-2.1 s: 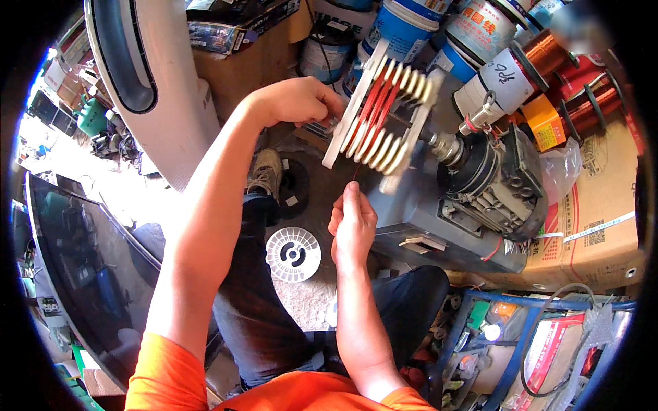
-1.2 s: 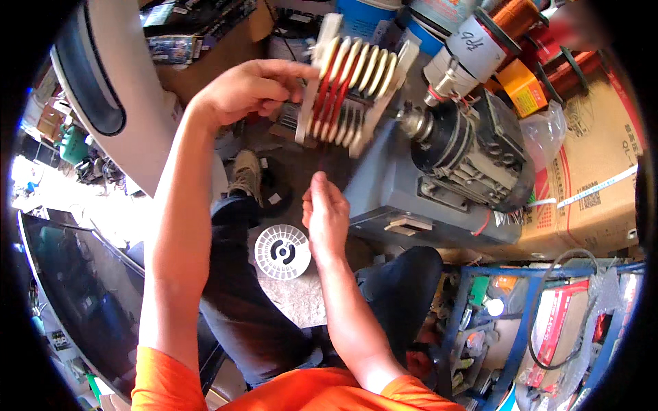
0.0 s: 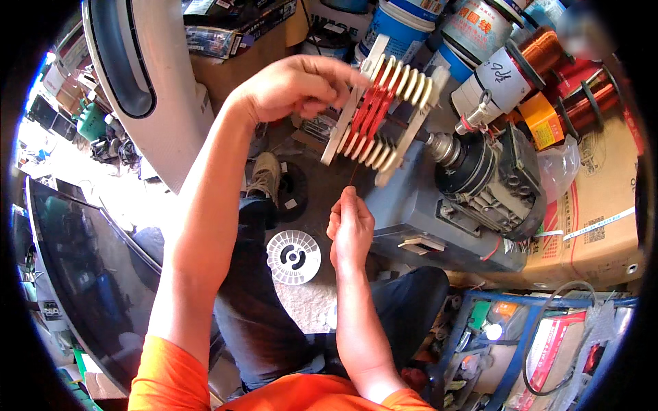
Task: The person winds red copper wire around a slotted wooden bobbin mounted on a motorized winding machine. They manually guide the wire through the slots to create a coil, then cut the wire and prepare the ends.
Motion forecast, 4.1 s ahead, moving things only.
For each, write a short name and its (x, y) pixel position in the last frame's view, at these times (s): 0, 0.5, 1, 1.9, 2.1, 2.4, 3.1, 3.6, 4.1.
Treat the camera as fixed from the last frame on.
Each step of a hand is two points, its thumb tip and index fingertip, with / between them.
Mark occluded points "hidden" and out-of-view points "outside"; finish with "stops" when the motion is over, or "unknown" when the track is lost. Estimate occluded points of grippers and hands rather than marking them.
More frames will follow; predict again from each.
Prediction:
left hand: (330, 101)/(361, 93) (320, 125)/(339, 127) (340, 95)/(370, 78) (322, 120)/(342, 124) (329, 110)/(359, 92) (324, 104)/(355, 94) (317, 118)/(333, 122) (323, 97)/(356, 69) (333, 108)/(361, 84)

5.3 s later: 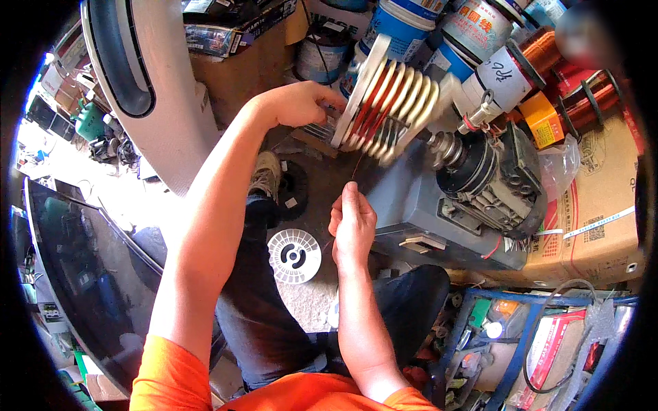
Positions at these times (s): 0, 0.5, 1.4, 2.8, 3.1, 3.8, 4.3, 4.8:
slotted coil-winding bobbin: (392, 107) (391, 122) (374, 119) (391, 103) (383, 108) stops
left hand: (324, 119)/(350, 111) (321, 119)/(344, 124) (319, 106)/(350, 86) (318, 106)/(348, 101) (320, 113)/(332, 110) (320, 118)/(337, 115) (335, 97)/(362, 75) (344, 123)/(340, 119)

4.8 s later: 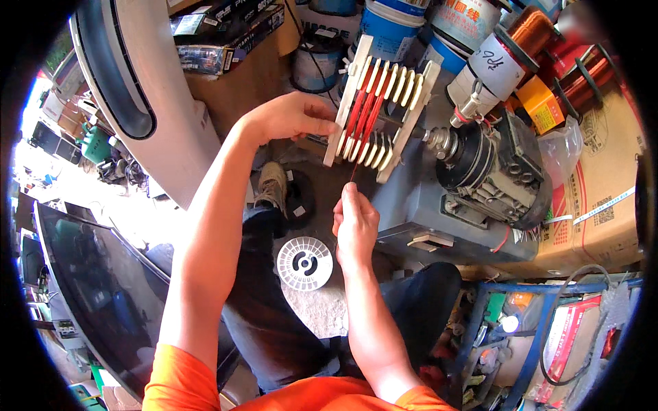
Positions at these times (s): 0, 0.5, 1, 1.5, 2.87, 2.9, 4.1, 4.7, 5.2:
left hand: (338, 128)/(335, 125) (351, 100)/(341, 105) (371, 118)/(341, 96) (349, 110)/(333, 129) (343, 123)/(335, 122) (345, 126)/(334, 129) (344, 124)/(336, 128) (322, 121)/(337, 106) (322, 110)/(345, 84)

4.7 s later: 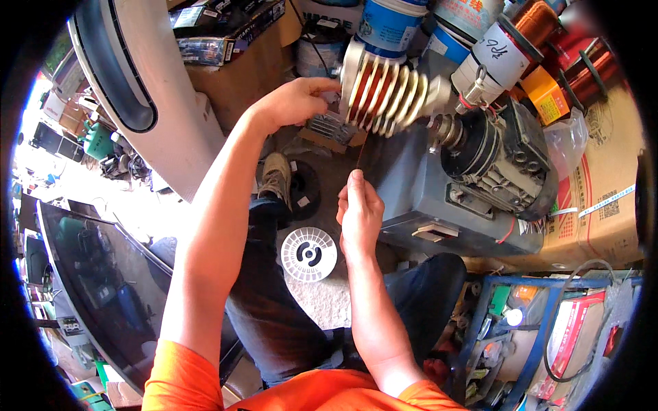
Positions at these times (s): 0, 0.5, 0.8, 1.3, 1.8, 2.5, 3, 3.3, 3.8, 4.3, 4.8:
slotted coil-winding bobbin: (389, 95) (374, 107) (377, 101) (378, 106) (376, 103) (378, 111) (379, 109) (382, 109) (379, 136) (398, 164) (398, 167)
red copper wire: (361, 152) (352, 161) (354, 160) (355, 162) (356, 160) (357, 159) (354, 165) (354, 171) (348, 186) (347, 205) (314, 204)
left hand: (326, 109)/(341, 95) (327, 98)/(349, 72) (314, 114)/(328, 115) (328, 89)/(351, 65) (314, 113)/(330, 114) (341, 93)/(359, 78) (339, 101)/(345, 83) (369, 150)/(357, 142) (372, 156)/(368, 151) (378, 154)/(361, 153) (368, 156)/(354, 147)
right hand: (358, 172)/(345, 196) (350, 172)/(337, 196) (355, 170)/(339, 198) (355, 170)/(339, 197) (356, 169)/(341, 196) (355, 171)/(344, 196) (352, 178)/(343, 200) (351, 182)/(344, 202) (349, 198)/(339, 215) (385, 254)/(383, 250) (363, 293)/(355, 281)

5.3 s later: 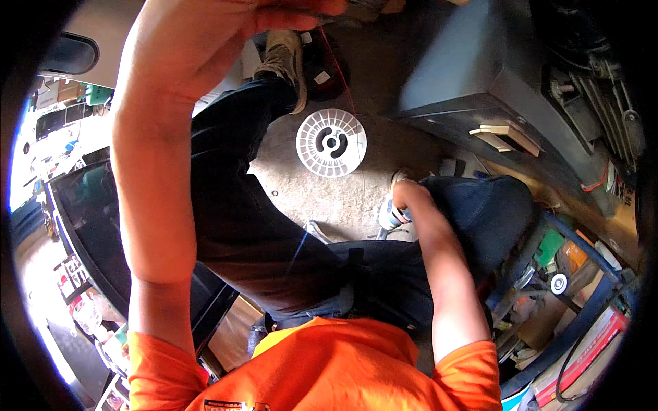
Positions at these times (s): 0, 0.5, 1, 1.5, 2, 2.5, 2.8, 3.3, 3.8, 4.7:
red copper wire: (341, 77) (344, 69) (361, 125) (352, 131) (322, 128) (262, 161) (324, 97) hidden hidden hidden
right hand: (402, 203)/(399, 200) (364, 250)/(356, 247) (347, 242)/(343, 232) (450, 314)/(453, 297) (498, 319)/(502, 304) (321, 312)/(311, 304) (329, 273)/(311, 259) (373, 105)/(373, 97) (373, 102)/(377, 98) (381, 114)/(383, 111)

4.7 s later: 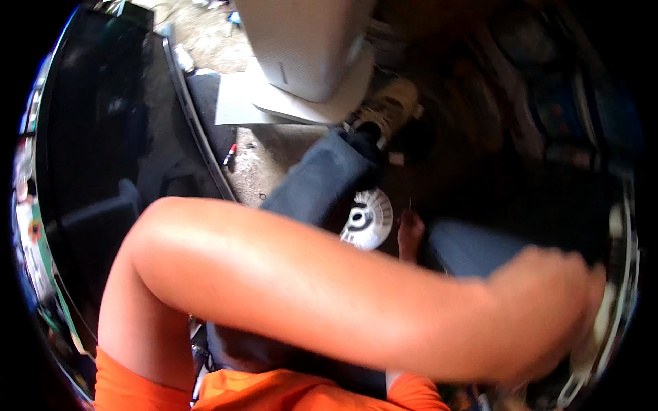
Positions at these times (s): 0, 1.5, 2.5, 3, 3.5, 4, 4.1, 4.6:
slotted coil-winding bobbin: (601, 313) hidden hidden hidden hidden (608, 271) stops
red copper wire: hidden (466, 268) (450, 266) (465, 275) (464, 285) (497, 292) (511, 289) (522, 273)
thin white insulating sleeve: hidden (463, 337) (458, 340) (457, 324) (461, 337) (460, 316) (461, 319) (471, 334)
left hand: (565, 315)/(562, 281) (583, 352)/(587, 298) (574, 349)/(588, 285) (571, 366)/(585, 302) (565, 364)/(575, 307) (551, 358)/(551, 325) (547, 360)/(548, 328) (529, 346)/(523, 324)
right hand: (405, 210)/(407, 207) (462, 351)/(466, 339) (451, 351)/(466, 333) (449, 330)/(458, 317) (451, 341)/(464, 333) (452, 322)/(461, 312) (450, 327)/(461, 317) (464, 341)/(473, 325)

